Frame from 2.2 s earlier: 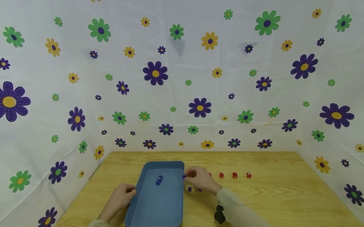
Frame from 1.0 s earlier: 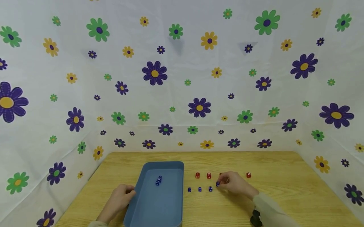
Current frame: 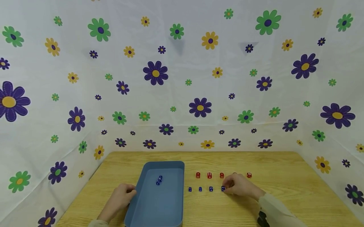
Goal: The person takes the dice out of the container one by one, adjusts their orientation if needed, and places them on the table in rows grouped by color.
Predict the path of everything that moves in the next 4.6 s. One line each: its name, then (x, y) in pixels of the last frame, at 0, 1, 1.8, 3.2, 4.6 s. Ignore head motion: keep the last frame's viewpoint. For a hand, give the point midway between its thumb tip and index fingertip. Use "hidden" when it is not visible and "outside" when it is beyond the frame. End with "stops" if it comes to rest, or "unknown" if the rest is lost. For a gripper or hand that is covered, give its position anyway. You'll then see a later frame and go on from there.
right hand: (215, 185) (204, 176) (175, 174) (154, 178) (154, 180)

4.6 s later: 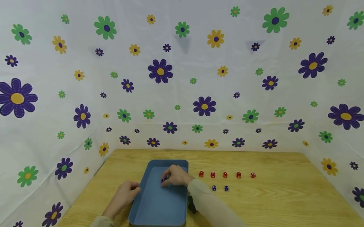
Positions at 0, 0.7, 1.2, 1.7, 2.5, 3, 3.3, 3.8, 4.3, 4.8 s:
blue die: (162, 181) (172, 176) (190, 176) (206, 179) (238, 181) (240, 185) stops
right hand: (157, 178) (166, 173) (182, 173) (199, 176) (227, 178) (228, 182) stops

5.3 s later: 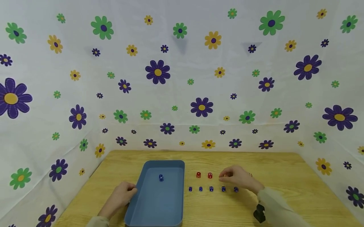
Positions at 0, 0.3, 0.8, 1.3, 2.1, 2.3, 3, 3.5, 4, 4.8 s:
blue die: (161, 178) (161, 178) (161, 178) (161, 178) (161, 178) (161, 178) (160, 179) (161, 175) (163, 173) (179, 168)
right hand: (211, 174) (197, 172) (176, 171) (161, 169) (157, 176) (157, 175) (156, 176) (156, 172) (159, 170) (173, 167)

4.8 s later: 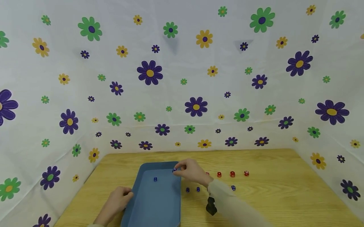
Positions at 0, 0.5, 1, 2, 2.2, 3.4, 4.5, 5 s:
blue die: (175, 170) (189, 171) (204, 171) (232, 178) (237, 180) (246, 187) stops
right hand: (168, 168) (182, 170) (196, 170) (222, 175) (226, 178) (235, 184) (233, 181) (220, 174)

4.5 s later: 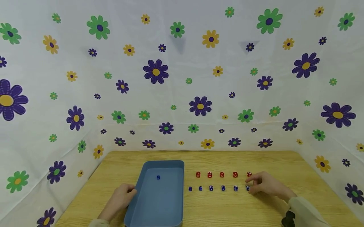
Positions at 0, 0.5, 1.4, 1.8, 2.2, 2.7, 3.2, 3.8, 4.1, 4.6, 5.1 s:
small blue die: (158, 177) (158, 177) (158, 177) (158, 177) (158, 177) (158, 177) (158, 177) (159, 178) (159, 178) (160, 178) (168, 173)
right hand: (236, 181) (223, 174) (197, 170) (180, 169) (169, 168) (160, 172) (155, 173) (154, 175) (154, 176) (156, 175) (163, 171)

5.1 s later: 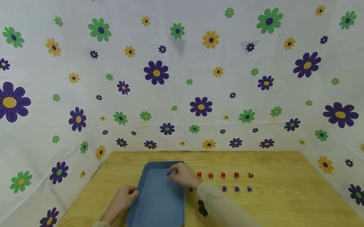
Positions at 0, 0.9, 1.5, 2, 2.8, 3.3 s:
small blue die: (169, 173) (209, 172) (222, 176) (228, 175) (257, 184) (263, 189)
right hand: (164, 171) (200, 170) (213, 173) (219, 171) (245, 181) (251, 185)

